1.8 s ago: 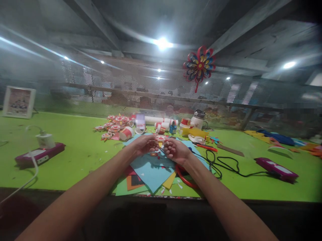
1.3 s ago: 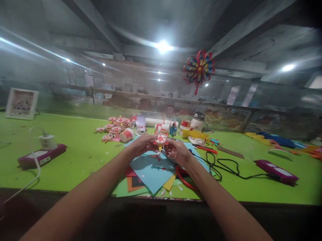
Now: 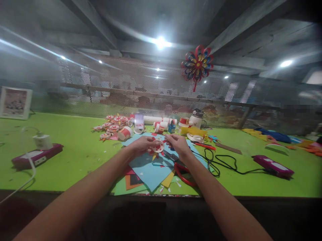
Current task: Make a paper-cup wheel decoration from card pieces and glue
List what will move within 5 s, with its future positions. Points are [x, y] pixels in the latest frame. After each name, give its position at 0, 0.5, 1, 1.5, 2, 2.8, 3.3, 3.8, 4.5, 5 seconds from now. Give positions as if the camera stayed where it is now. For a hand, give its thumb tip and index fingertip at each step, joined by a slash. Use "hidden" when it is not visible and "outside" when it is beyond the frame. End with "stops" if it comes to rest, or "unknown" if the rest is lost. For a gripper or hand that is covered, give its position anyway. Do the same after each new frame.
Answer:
red and white paper-cup wheel decoration: [158, 147] [161, 151] [161, 151] [157, 140] [155, 138] [155, 138] [156, 140] [155, 139] stops
left hand: [161, 143]/[161, 146] [165, 147]/[163, 152] [165, 148]/[165, 150] [158, 137]/[158, 137] [157, 134]/[157, 135] stops
right hand: [165, 135]/[165, 140] [164, 140]/[166, 143] [165, 138]/[167, 141] [166, 137]/[166, 141] [156, 145]/[157, 150] [156, 146]/[157, 150] [156, 145]/[157, 150] [160, 139]/[159, 145] [160, 144]/[161, 136] [159, 143]/[155, 140]

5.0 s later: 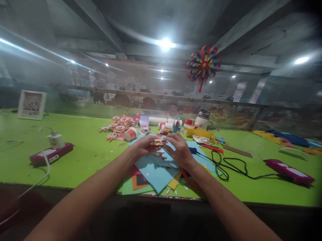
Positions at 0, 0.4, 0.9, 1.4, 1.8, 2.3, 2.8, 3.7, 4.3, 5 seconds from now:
red and white paper-cup wheel decoration: [159, 141] [158, 142] [162, 139] [163, 146] [166, 141] [166, 140] [168, 138] [169, 135] [166, 137] [166, 137]
left hand: [160, 140]/[161, 140] [161, 140]/[159, 141] [161, 136]/[163, 136] [166, 140]/[166, 140] [163, 139]/[165, 145] [165, 141]/[166, 147] [164, 135]/[166, 144] [166, 140]/[167, 143] [165, 138]/[166, 140] [163, 137]/[163, 139]
right hand: [165, 144]/[162, 141] [164, 144]/[162, 142] [168, 145]/[165, 134] [166, 143]/[166, 139] [168, 141]/[170, 136] [168, 140]/[170, 135] [171, 138]/[172, 135] [175, 136]/[173, 135] [169, 139]/[171, 134] [167, 143]/[171, 125]

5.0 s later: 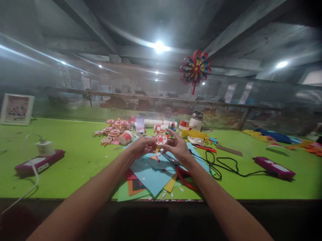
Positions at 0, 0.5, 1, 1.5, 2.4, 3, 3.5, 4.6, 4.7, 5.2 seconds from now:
red and white paper-cup wheel decoration: [161, 141] [159, 140] [163, 143] [165, 145] [165, 146] [168, 154] [167, 149] [161, 140] stops
left hand: [158, 140]/[158, 142] [156, 140]/[158, 142] [161, 144]/[162, 146] [162, 145]/[163, 147] [163, 147]/[162, 150] [167, 155]/[165, 156] [166, 150]/[164, 151] [162, 141]/[165, 140] [162, 141]/[165, 140] [161, 140]/[162, 142]
right hand: [162, 146]/[166, 128] [169, 136]/[167, 136] [170, 135]/[168, 143] [169, 137]/[170, 144] [169, 138]/[169, 135] [167, 147]/[166, 141] [171, 136]/[171, 138] [163, 144]/[163, 142] stops

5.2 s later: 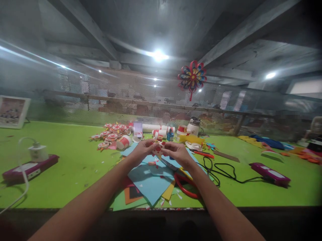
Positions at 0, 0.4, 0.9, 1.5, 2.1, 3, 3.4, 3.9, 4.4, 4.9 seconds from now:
red and white paper-cup wheel decoration: [159, 146] [160, 149] [161, 148] [159, 148] [159, 147] [159, 151] [156, 150] [153, 151] [157, 149] [160, 148]
left hand: [160, 145]/[161, 147] [159, 147]/[163, 147] [159, 146]/[164, 146] [162, 151]/[163, 148] [157, 149]/[158, 151] [157, 146]/[163, 152] [154, 142]/[157, 153] [153, 140]/[157, 158] [155, 139]/[160, 149] [162, 149]/[161, 149]
right hand: [162, 150]/[160, 149] [165, 147]/[163, 147] [167, 146]/[163, 146] [165, 148]/[163, 148] [168, 141]/[165, 145] [164, 145]/[163, 143] [161, 149]/[159, 151] [158, 153]/[157, 155] [161, 150]/[161, 153] [163, 149]/[163, 151]

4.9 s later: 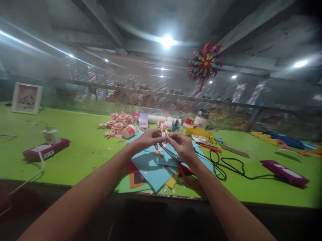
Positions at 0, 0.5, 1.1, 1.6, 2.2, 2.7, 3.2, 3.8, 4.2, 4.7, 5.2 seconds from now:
red and white paper-cup wheel decoration: [165, 138] [165, 137] [164, 136] [163, 137] [161, 130] [169, 133] [166, 137] [163, 130] [165, 130] stops
left hand: [167, 139]/[166, 139] [167, 140]/[167, 138] [166, 141]/[166, 139] [166, 144]/[166, 132] [166, 138]/[161, 124] [167, 146]/[168, 125] [164, 137]/[167, 137] [161, 129]/[162, 131] [163, 130]/[162, 133] [163, 131]/[164, 132] [164, 134]/[166, 133]
right hand: [168, 139]/[168, 141] [167, 140]/[168, 144] [168, 142]/[167, 145] [169, 140]/[164, 135] [173, 131]/[171, 140] [173, 133]/[171, 138] [169, 135]/[169, 141] [163, 142]/[160, 143] [164, 141]/[161, 144] [164, 141]/[162, 144] [165, 139]/[163, 142]

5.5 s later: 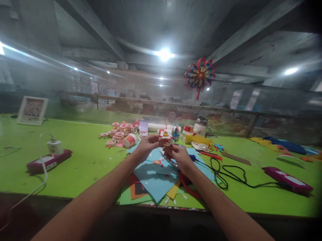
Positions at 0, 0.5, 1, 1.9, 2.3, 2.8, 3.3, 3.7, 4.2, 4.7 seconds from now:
red and white paper-cup wheel decoration: [165, 139] [165, 139] [167, 145] [167, 145] [167, 146] [167, 144] [166, 143] [167, 144] [165, 143] [161, 139]
left hand: [164, 143]/[165, 140] [164, 143]/[166, 139] [169, 149]/[170, 146] [167, 148]/[168, 146] [167, 147]/[168, 145] [167, 146]/[168, 143] [167, 147]/[167, 143] [168, 148]/[170, 141] [164, 140]/[166, 140] [160, 135]/[162, 137]
right hand: [164, 148]/[164, 152] [166, 149]/[164, 149] [176, 141]/[174, 140] [179, 139]/[174, 139] [179, 139]/[171, 140] [178, 141]/[171, 146] [171, 146]/[174, 134] [171, 146]/[173, 135] [174, 140]/[173, 141] [163, 150]/[164, 151]

